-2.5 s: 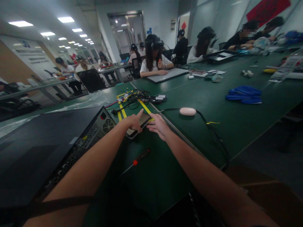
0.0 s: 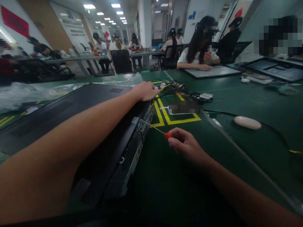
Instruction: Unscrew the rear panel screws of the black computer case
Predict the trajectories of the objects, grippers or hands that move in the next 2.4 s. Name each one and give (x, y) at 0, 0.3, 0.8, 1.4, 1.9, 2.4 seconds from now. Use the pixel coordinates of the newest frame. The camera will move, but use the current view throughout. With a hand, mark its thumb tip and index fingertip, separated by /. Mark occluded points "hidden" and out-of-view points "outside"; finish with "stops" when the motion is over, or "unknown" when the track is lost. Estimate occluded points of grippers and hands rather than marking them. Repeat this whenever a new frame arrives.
red and black screwdriver: (167, 135) (165, 139) (166, 139) stops
right hand: (163, 138)/(167, 138) (162, 144)/(165, 143) (164, 144)/(166, 143) (164, 145)/(165, 144) (165, 145)/(165, 143) (168, 147)/(168, 145)

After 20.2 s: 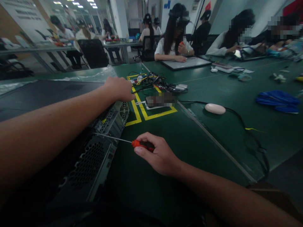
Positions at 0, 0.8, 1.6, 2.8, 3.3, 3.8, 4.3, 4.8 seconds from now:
red and black screwdriver: (134, 143) (133, 145) (133, 144) (133, 144) (134, 144) (140, 135) (133, 142) (132, 143)
right hand: (131, 149)/(134, 147) (131, 152)/(136, 146) (131, 153)/(136, 147) (131, 152)/(135, 147) (131, 149)/(134, 147) (136, 143)/(142, 136) (130, 150)/(137, 143) (130, 150)/(134, 145)

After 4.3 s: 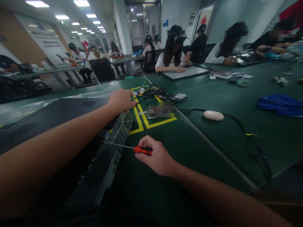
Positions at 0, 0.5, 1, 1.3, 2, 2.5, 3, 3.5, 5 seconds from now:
left hand: (135, 102)/(130, 98) (132, 102)/(128, 105) (132, 101)/(129, 104) (131, 100)/(129, 104) (131, 101)/(128, 104) (129, 101)/(129, 100) (128, 101)/(128, 99) (128, 101)/(128, 100) (130, 99)/(128, 101)

